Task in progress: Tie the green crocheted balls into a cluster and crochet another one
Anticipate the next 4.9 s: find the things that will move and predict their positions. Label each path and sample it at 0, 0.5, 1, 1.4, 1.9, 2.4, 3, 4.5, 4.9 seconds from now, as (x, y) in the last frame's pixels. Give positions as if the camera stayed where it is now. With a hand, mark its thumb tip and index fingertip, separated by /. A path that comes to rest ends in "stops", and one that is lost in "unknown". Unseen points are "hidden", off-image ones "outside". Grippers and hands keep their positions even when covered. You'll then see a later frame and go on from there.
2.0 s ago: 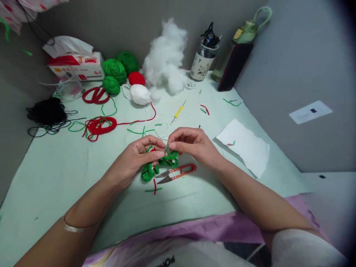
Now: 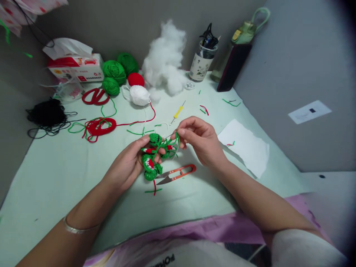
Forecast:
left hand: (151, 137)/(160, 143) (153, 137)/(161, 145) (153, 135)/(158, 146) (150, 134)/(157, 145) (146, 131)/(154, 137) (150, 132)/(154, 139) (156, 137)/(160, 137) (165, 148)/(159, 140) (166, 147)/(160, 140)
right hand: (177, 130)/(179, 132) (175, 132)/(178, 135) (177, 127)/(172, 132) (165, 148)/(166, 145) (164, 145)/(168, 152) (168, 138)/(169, 138) (174, 140)/(167, 144) (169, 145)/(164, 146) (167, 144)/(166, 146)

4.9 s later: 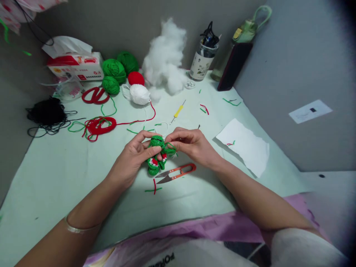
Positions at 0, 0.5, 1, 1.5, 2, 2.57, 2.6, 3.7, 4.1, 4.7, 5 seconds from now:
green crocheted ball cluster: (157, 154) (159, 154) (161, 161) (165, 163) (160, 162) (155, 153) (154, 153) (159, 153) stops
metal yarn needle: (164, 141) (166, 138) (170, 135) (173, 131) (188, 113) (164, 140) (164, 140) (164, 140) (165, 140) hidden hidden
left hand: (166, 146)/(160, 139) (165, 144)/(161, 139) (170, 155)/(168, 149) (174, 156)/(172, 152) (167, 148)/(167, 149) (160, 141)/(165, 138) (160, 141)/(165, 137) (165, 150)/(161, 143) (165, 153)/(161, 143) (165, 147)/(161, 141) (162, 144)/(162, 141)
right hand: (167, 143)/(166, 145) (163, 144)/(166, 146) (167, 146)/(163, 146) (174, 131)/(179, 140) (190, 120)/(189, 122) (171, 143)/(167, 146) (171, 144)/(167, 147) (168, 146)/(165, 150) (166, 146)/(167, 150) (162, 144)/(167, 147) (163, 148)/(167, 144)

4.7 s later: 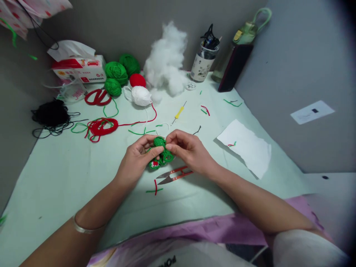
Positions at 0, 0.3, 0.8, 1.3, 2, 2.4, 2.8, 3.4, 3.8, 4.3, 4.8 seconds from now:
green crocheted ball cluster: (160, 154) (160, 155) (164, 160) (166, 164) (166, 167) (161, 162) (162, 164) (160, 155) stops
metal yarn needle: hidden hidden hidden (172, 131) (177, 125) (180, 121) (182, 122) (168, 141) (168, 144) stops
left hand: (165, 148)/(162, 142) (163, 145)/(163, 142) (170, 152)/(171, 149) (172, 154)/(172, 159) (174, 158)/(174, 159) (167, 149)/(169, 146) (171, 152)/(171, 150) (163, 143)/(163, 140) (164, 143)/(162, 140) (164, 146)/(161, 139) (165, 150)/(160, 141)
right hand: (163, 145)/(168, 148) (164, 149)/(168, 145) (171, 141)/(170, 143) (173, 136)/(175, 138) (185, 121)/(188, 125) (181, 128)/(175, 131) (185, 125)/(181, 131) (177, 142)/(173, 148) (176, 146)/(173, 150) (178, 146)/(174, 151) (169, 148)/(170, 153)

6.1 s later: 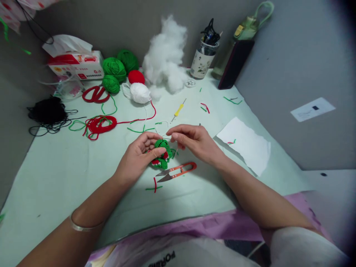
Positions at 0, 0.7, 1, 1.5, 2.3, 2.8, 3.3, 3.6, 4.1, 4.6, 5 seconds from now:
green crocheted ball cluster: (161, 154) (161, 159) (162, 161) (163, 167) (157, 164) (153, 160) stops
orange thread snips: (177, 172) (177, 172) (177, 172) (177, 172) (177, 172) (175, 175) (184, 151) (171, 139) (171, 142) stops
metal yarn needle: (167, 138) (173, 130) (181, 124) hidden hidden hidden hidden hidden hidden hidden hidden
left hand: (167, 148)/(164, 141) (166, 145)/(171, 146) (168, 146)/(169, 153) (172, 153)/(171, 154) (164, 145)/(168, 144) (159, 143)/(163, 132) (160, 144)/(161, 128) (162, 147)/(163, 130) (163, 149)/(163, 127) stops
right hand: (170, 136)/(166, 138) (173, 130)/(173, 134) (176, 126)/(178, 130) (176, 127)/(182, 132) (184, 116)/(186, 121) (180, 173)/(177, 166) (188, 161)/(181, 156) (176, 141)/(172, 143) (170, 145)/(171, 148) (171, 145)/(172, 149) (174, 142)/(175, 146)

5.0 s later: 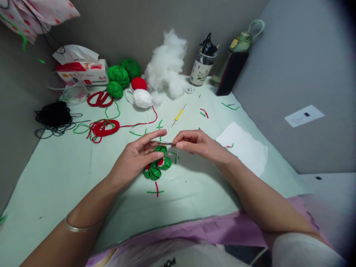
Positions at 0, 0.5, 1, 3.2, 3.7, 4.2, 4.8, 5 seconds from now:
orange thread snips: (173, 145) (172, 174) stops
left hand: (167, 153)/(166, 131) (156, 138)/(159, 130) (151, 135)/(155, 127) unknown
right hand: (176, 145)/(176, 149) (168, 165)/(172, 165) (172, 152)/(175, 152) unknown

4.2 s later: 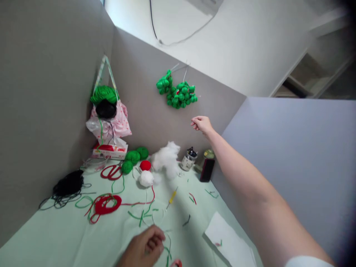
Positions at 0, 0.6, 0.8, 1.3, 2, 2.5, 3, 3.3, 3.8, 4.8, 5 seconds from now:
metal yarn needle: hidden hidden hidden hidden hidden (131, 201) (131, 122) (126, 127) hidden hidden hidden
left hand: (166, 245)/(164, 243) (158, 230)/(156, 231) (162, 241)/(163, 243) (155, 240)/(157, 241) (154, 230)/(152, 242) (130, 200)/(133, 211) (121, 194)/(124, 194) (122, 192)/(125, 193) (128, 198)/(129, 197) (140, 221)/(141, 225) (142, 224)/(149, 215)
right hand: (188, 118)/(189, 117) (187, 215)/(185, 221) (191, 225)/(187, 228) (172, 229)/(170, 233) (158, 228)/(157, 231) (129, 199)/(129, 200) (132, 120)/(129, 120) (128, 128)/(126, 127) (147, 198)/(144, 203) (160, 204)/(157, 206) (169, 220)/(166, 222)

